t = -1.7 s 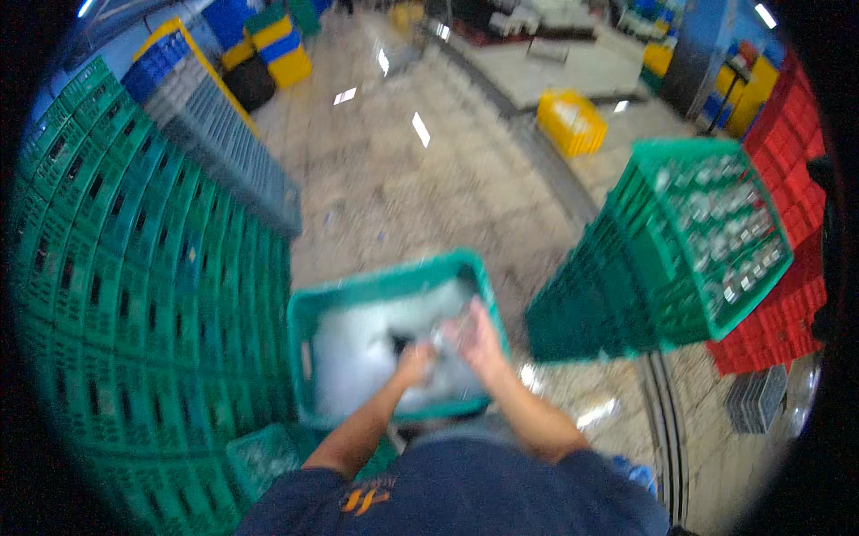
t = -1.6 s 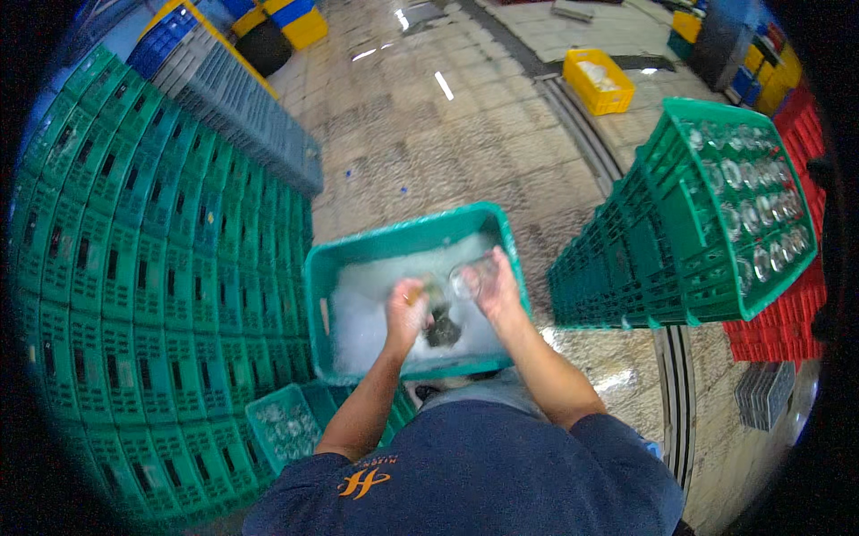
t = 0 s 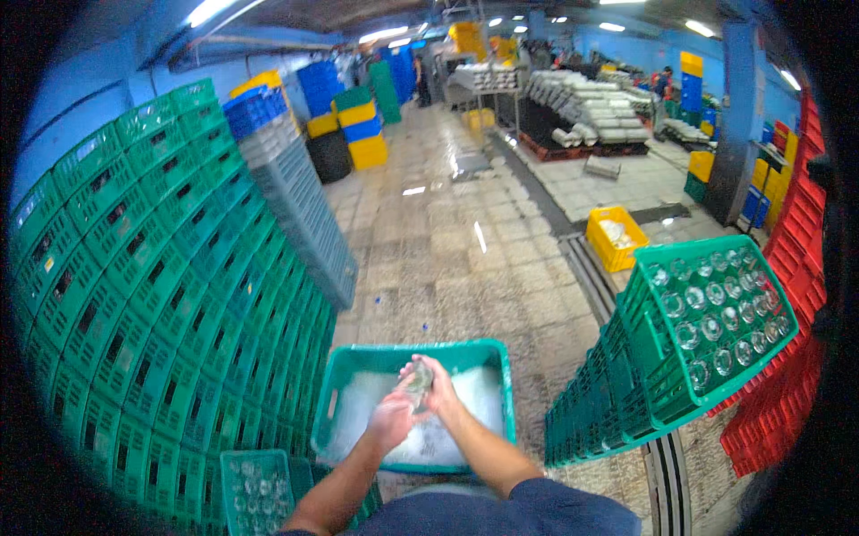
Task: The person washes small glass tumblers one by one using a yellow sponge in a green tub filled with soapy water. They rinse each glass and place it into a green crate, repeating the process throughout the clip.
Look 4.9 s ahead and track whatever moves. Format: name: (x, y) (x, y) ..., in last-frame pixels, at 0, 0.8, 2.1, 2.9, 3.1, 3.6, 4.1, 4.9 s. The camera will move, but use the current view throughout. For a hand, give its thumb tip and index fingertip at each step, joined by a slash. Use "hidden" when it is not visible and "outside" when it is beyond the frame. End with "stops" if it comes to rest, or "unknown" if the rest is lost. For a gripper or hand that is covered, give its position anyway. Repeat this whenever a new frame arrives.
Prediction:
yellow sponge: (419, 382) (375, 384) (408, 366) (393, 365) (395, 378) (346, 384) (239, 467) (302, 449)
clear glass tumbler: (419, 385) (394, 406) (411, 385) (406, 378) (411, 366) (361, 378) (254, 461) hidden
left hand: (411, 407)/(413, 377) (366, 357)/(374, 368) (404, 370)/(403, 366) (389, 368)/(392, 366) (391, 375)/(386, 371) (359, 394)/(348, 380) (249, 468)/(241, 465) (298, 460)/(296, 454)
right hand: (420, 355)/(414, 356) (386, 406)/(388, 388) (410, 367)/(411, 375) (415, 358)/(425, 358) (404, 356)/(421, 357) (353, 371)/(359, 370) (369, 433)/(376, 427) (369, 431)/(376, 429)

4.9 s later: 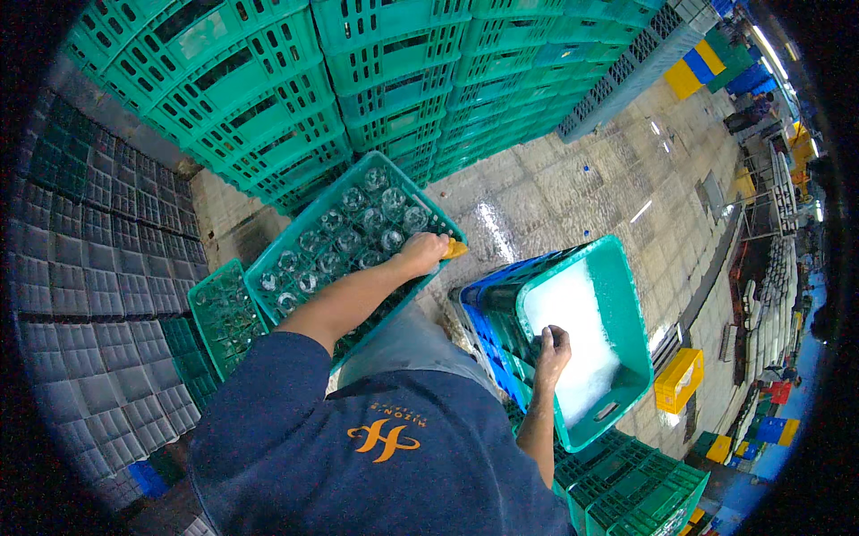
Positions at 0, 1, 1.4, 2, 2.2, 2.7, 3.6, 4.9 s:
yellow sponge: (452, 248) (589, 282) (611, 320) (636, 374) (642, 362) (633, 350) (649, 353) (645, 330)
clear glass tumbler: hidden (594, 361) (611, 402) (618, 351) (623, 359) (621, 345) (618, 351) (614, 351)
left hand: (436, 251)/(440, 245) (581, 305)/(588, 294) (548, 390)/(554, 386) (633, 380)/(639, 374) (608, 390)/(630, 365) (611, 380)/(624, 353) (643, 364)/(655, 351) (633, 347)/(645, 329)
right hand: (547, 328)/(549, 328) (612, 370)/(601, 361) (621, 416)/(614, 409) (638, 357)/(630, 351) (651, 350)/(648, 341) (649, 334)/(645, 327) (639, 356)/(630, 332) (640, 337)/(635, 329)

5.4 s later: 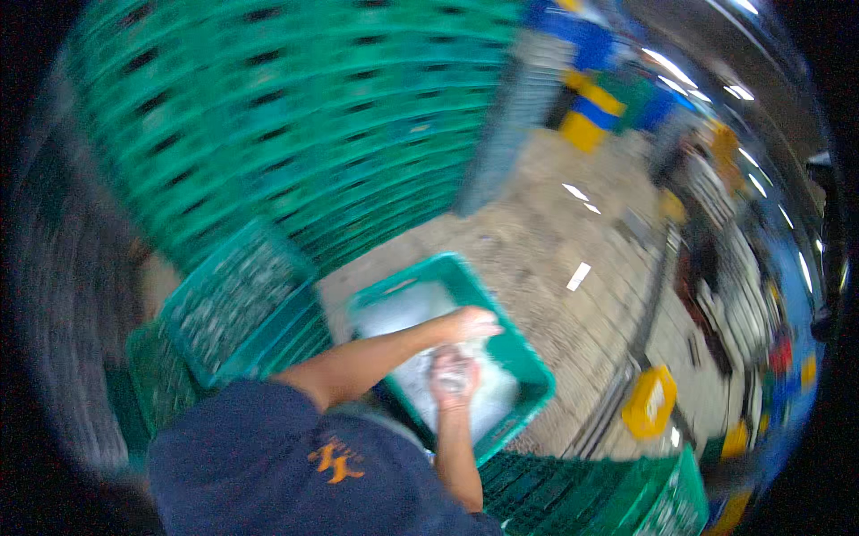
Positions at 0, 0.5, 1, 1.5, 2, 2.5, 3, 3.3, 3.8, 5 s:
yellow sponge: (451, 309) (402, 294) (324, 282) (272, 273) (262, 232) (175, 308) (221, 371) (239, 309) (278, 218) hidden
clear glass tumbler: (452, 377) (415, 312) (287, 271) hidden hidden hidden hidden hidden hidden hidden
left hand: (498, 334)/(486, 334) (426, 318)/(412, 292) (283, 268)/(277, 266) (266, 282)/(265, 281) (255, 236)/(258, 235) (174, 313)/(176, 312) (226, 380)/(225, 378) (307, 295)/(304, 296) (276, 224)/(273, 221) (192, 352)/(197, 355)
right hand: (472, 359)/(459, 350) (437, 299)/(418, 292) (330, 286)/(336, 284) (322, 274)/(326, 269) (369, 291)/(376, 281) (364, 293)/(369, 285) (352, 293)/(357, 285) (349, 292)/(356, 285) (356, 296)/(361, 286) (293, 267)/(303, 260)

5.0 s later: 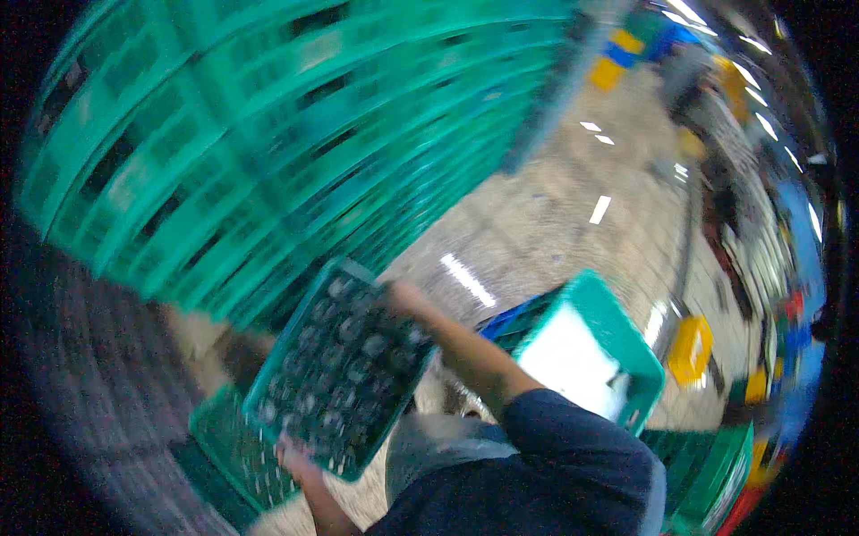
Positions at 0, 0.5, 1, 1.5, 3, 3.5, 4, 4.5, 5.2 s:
green crate of glass tumblers: (342, 368) (405, 398) (712, 483) hidden hidden hidden hidden hidden hidden
left hand: (283, 437)/(288, 437) (265, 445)/(278, 464) (644, 461)/(636, 470) unknown
right hand: (378, 304)/(385, 289) (493, 343)/(486, 317) unknown

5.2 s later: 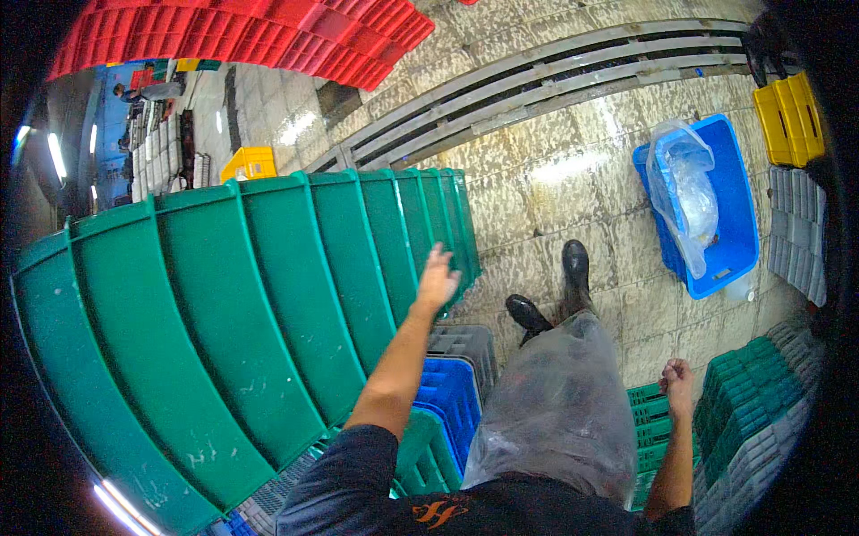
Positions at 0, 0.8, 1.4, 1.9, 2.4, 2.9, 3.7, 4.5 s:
left hand: (452, 272)/(441, 253) (475, 262)/(471, 252) (525, 304)/(520, 296) (514, 388)/(527, 365) (410, 397)/(408, 391) (478, 308)/(492, 287) (419, 110)/(427, 90) (399, 444)/(388, 426)
right hand: (669, 367)/(669, 365) (661, 383)/(664, 379) (657, 347)/(658, 344) (492, 406)/(494, 381) (390, 439)/(370, 412) (444, 315)/(428, 290) (462, 149)/(456, 143) (395, 478)/(377, 478)

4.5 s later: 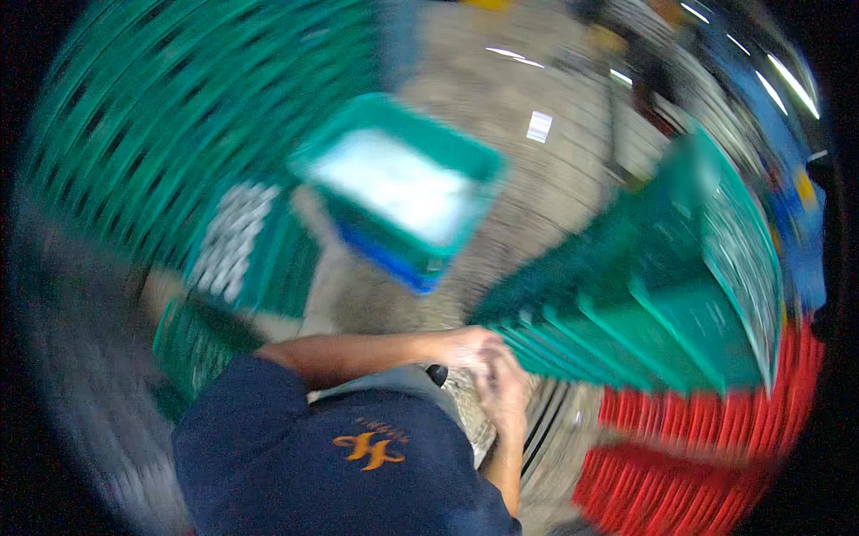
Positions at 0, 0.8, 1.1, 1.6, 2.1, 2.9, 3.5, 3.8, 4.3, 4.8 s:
green crate of glass tumblers: (199, 348) (199, 348) (199, 348) (199, 348) (195, 348) (232, 406) (227, 423) (211, 406) (207, 282) (217, 264)
left hand: (488, 374)/(496, 361) (285, 431)/(291, 440) (258, 414)/(257, 415) (218, 379)/(225, 380) (212, 379)/(216, 378) (266, 452)/(267, 447) (252, 482)/(257, 480) (220, 472)/(225, 473) (175, 347)/(177, 351) (175, 321)/(181, 323)
right hand: (476, 373)/(480, 357) (341, 322)/(340, 313) (284, 319)/(284, 312) (189, 342)/(189, 340) (166, 349)/(165, 344) (194, 370)/(191, 357) (190, 373)/(196, 364) (187, 341)/(194, 332) (206, 205)/(214, 207) (219, 185)/(229, 189)

